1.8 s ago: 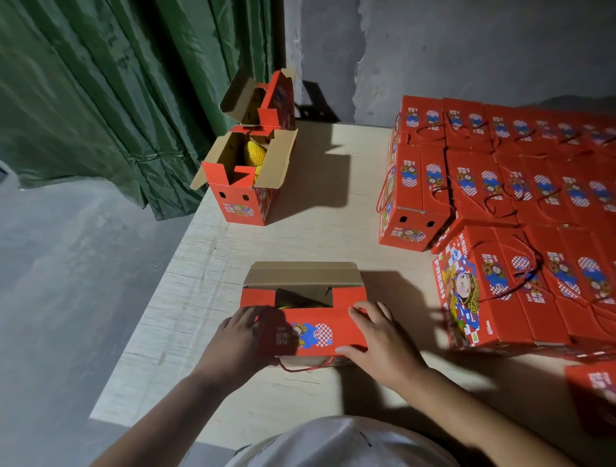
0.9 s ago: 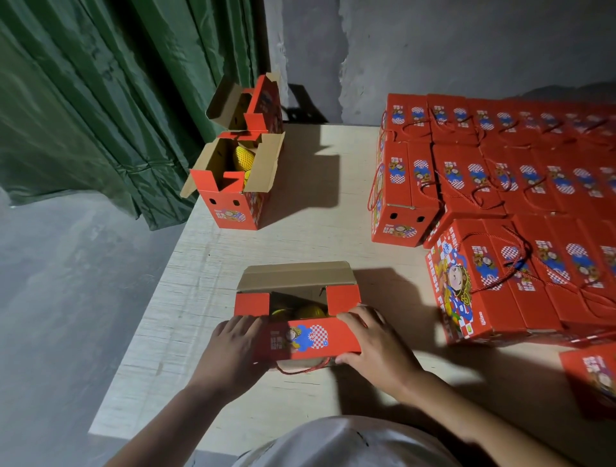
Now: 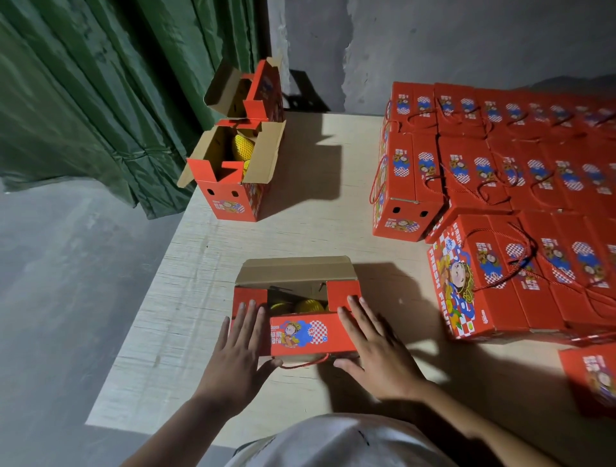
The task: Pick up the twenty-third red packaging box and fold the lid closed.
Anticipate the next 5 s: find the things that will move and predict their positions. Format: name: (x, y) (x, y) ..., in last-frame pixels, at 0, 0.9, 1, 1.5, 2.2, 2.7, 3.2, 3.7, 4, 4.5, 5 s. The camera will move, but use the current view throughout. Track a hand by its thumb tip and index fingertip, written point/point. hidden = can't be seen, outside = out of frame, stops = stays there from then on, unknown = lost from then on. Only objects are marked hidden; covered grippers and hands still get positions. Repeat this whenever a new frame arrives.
red cardboard gift box with cord handles: (297, 315) (298, 314) (298, 314) (297, 315) (300, 321) (301, 319) (298, 320) (298, 319) (299, 318) (302, 328) (328, 334)
left hand: (280, 355)/(259, 310) (251, 315)/(247, 286) (250, 314)/(249, 281) (251, 312)/(240, 279) (265, 326)/(244, 289) (278, 313)/(271, 274) (272, 302)/(267, 271) (274, 303)/(265, 272) (277, 303)/(266, 270) (264, 331)/(275, 349) (305, 299)/(301, 317)
right hand: (335, 359)/(345, 305) (345, 311)/(355, 281) (343, 313)/(362, 276) (343, 310)/(356, 277) (345, 323)/(349, 283) (327, 309)/(322, 277) (320, 319)/(320, 278) (319, 324)/(321, 280) (316, 320)/(321, 277) (321, 310)/(349, 308) (348, 331)/(358, 346)

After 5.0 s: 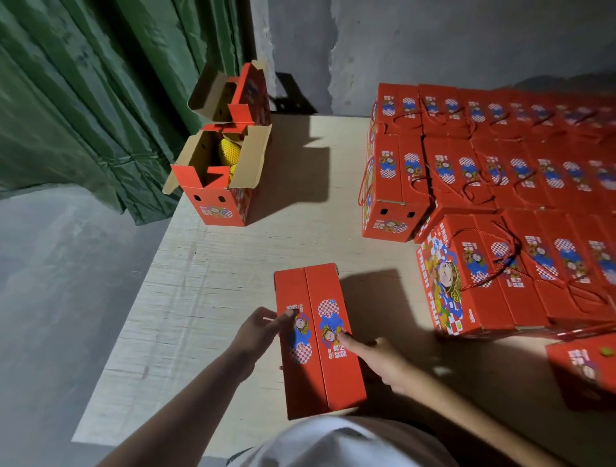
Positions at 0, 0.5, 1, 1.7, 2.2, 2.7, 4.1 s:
red cardboard gift box with cord handles: (318, 339) (317, 338) (325, 310) (370, 313) (369, 310) (371, 309) (408, 262)
left hand: (293, 305)/(290, 323) (267, 296)/(262, 321) (269, 260)/(271, 280) (319, 264)/(327, 271) (336, 398)/(345, 329) (339, 373)/(357, 316) (389, 311)/(402, 267)
right hand: (337, 336)/(349, 349) (368, 287)/(370, 305) (384, 253)/(391, 279) (395, 277)/(397, 287) (351, 401)/(339, 329) (364, 402)/(352, 337) (416, 316)/(401, 269)

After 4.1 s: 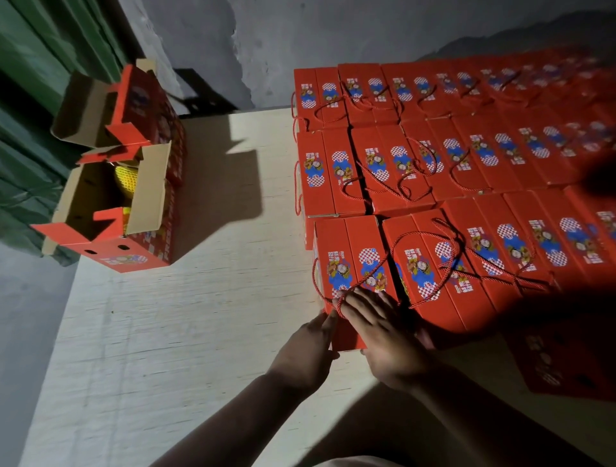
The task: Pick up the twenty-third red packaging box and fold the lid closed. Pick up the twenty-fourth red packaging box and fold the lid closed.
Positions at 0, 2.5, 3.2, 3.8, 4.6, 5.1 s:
red cardboard gift box with cord handles: (116, 214) (124, 249) (154, 380) outside (135, 465) outside
left hand: (337, 351)/(342, 298) (148, 284)/(148, 284) outside/(125, 446) outside outside outside
right hand: (368, 347)/(343, 299) (305, 315)/(328, 291) (266, 396)/(286, 346) (180, 462)/(214, 393) (214, 459)/outside (247, 465)/outside

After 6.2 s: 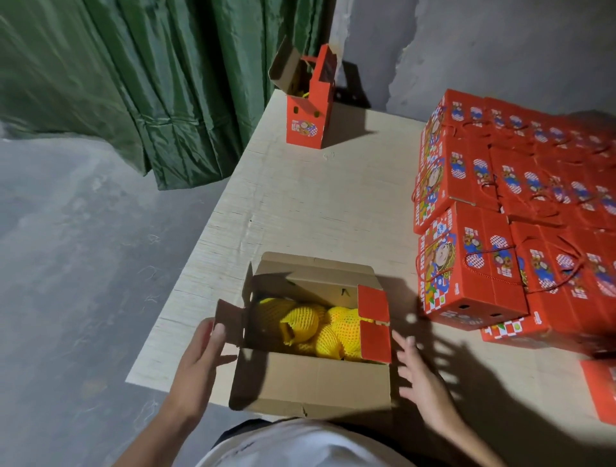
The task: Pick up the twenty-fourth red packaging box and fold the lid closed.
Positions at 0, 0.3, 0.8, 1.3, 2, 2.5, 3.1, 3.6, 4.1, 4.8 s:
red cardboard gift box with cord handles: (314, 334) (314, 336) (315, 335) (314, 332) (316, 326) (316, 321) stops
left hand: (219, 323)/(228, 312) (230, 321)/(237, 320) (249, 320)/(242, 285) (253, 327)/(260, 293) (251, 368)/(252, 301) (257, 317)/(254, 298) (272, 358)/(280, 308) (270, 357)/(276, 308) (269, 357)/(256, 305) (268, 341)/(258, 300)
right hand: (423, 339)/(391, 323) (382, 341)/(383, 332) (379, 345)/(395, 312) (380, 347)/(375, 313) (387, 385)/(374, 332) (379, 330)/(381, 306) (353, 369)/(365, 323) (356, 368)/(362, 327) (358, 367)/(367, 325) (354, 366)/(367, 322)

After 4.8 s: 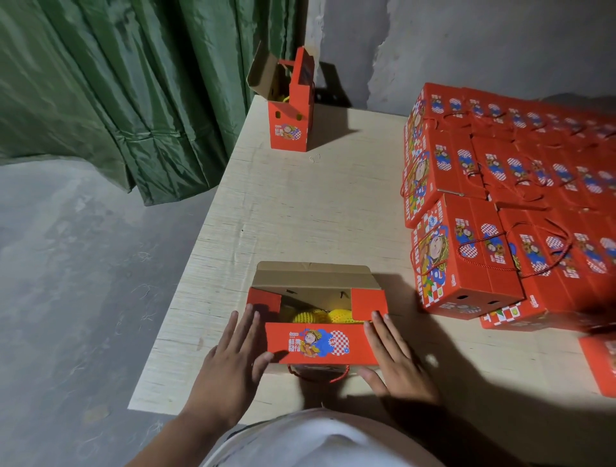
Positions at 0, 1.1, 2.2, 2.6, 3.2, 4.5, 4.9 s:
left hand: (271, 352)/(257, 311) (282, 318)/(283, 313) (267, 293)/(273, 279) (267, 294)/(264, 274) (266, 311)/(263, 287) (305, 324)/(292, 275) (305, 320)/(294, 274)
right hand: (360, 368)/(369, 322) (374, 344)/(364, 320) (367, 313)/(372, 293) (366, 312)/(372, 284) (372, 323)/(375, 288) (347, 322)/(349, 280) (347, 322)/(346, 282)

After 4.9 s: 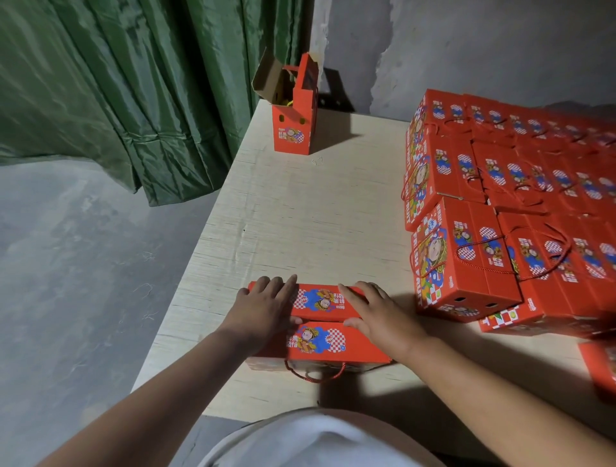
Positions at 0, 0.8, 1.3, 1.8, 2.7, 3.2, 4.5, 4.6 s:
red cardboard gift box with cord handles: (319, 327) (316, 328) (316, 328) (316, 327) (317, 328) (327, 332) (338, 336) (337, 335)
left hand: (302, 317)/(293, 272) (301, 319)/(291, 273) (299, 317)/(296, 276) (260, 296)/(242, 272) (267, 331)/(272, 347) (296, 316)/(289, 299) (300, 274)/(313, 286) (298, 272)/(314, 283)
right hand: (345, 320)/(344, 281) (348, 309)/(343, 281) (348, 310)/(343, 281) (352, 306)/(345, 280) (346, 301)/(351, 286) (358, 326)/(385, 350) (375, 276)/(369, 268) (382, 273)/(375, 265)

